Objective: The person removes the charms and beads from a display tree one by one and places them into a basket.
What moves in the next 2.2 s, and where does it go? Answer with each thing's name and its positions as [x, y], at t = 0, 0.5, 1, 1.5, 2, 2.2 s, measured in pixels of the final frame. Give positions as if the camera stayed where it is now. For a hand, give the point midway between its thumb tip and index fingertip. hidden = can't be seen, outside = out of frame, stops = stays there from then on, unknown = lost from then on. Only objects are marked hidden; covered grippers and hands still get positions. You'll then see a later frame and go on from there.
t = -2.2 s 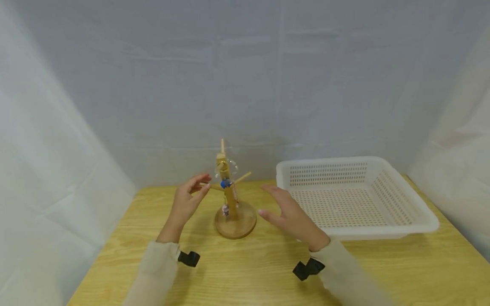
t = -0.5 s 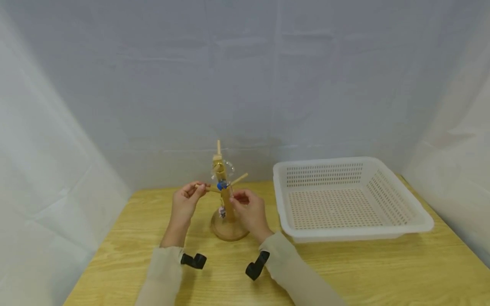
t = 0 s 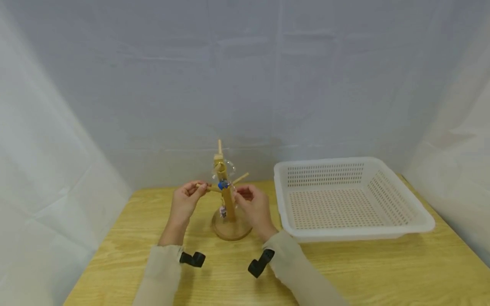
pink bead bracelet: [234, 195] [240, 190] [248, 183] [255, 179] [271, 175] [283, 171]
right hand: [229, 191] [233, 183] [241, 176] [249, 171] [265, 167] [276, 164]

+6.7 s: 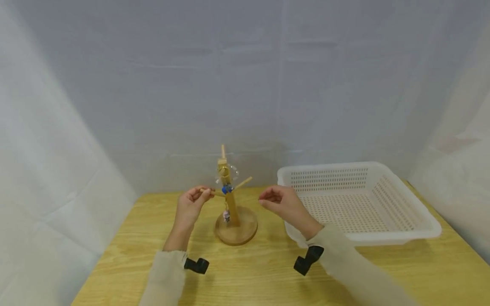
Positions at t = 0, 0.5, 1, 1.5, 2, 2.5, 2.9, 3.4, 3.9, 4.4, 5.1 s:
right hand: [252, 199] [239, 201] [233, 197] [228, 193] [221, 189] [220, 187] [223, 186] [220, 191] [218, 192] [217, 191] [217, 188]

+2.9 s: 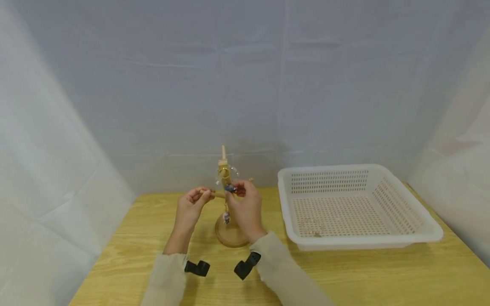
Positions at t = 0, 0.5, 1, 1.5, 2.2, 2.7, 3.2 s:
blue charm keychain with gold ring: [228, 186] [227, 190] [225, 190] [224, 190] [224, 188] [223, 186] [244, 187]
right hand: [223, 187] [220, 192] [218, 193] [217, 192] [217, 189] [216, 187] [235, 186]

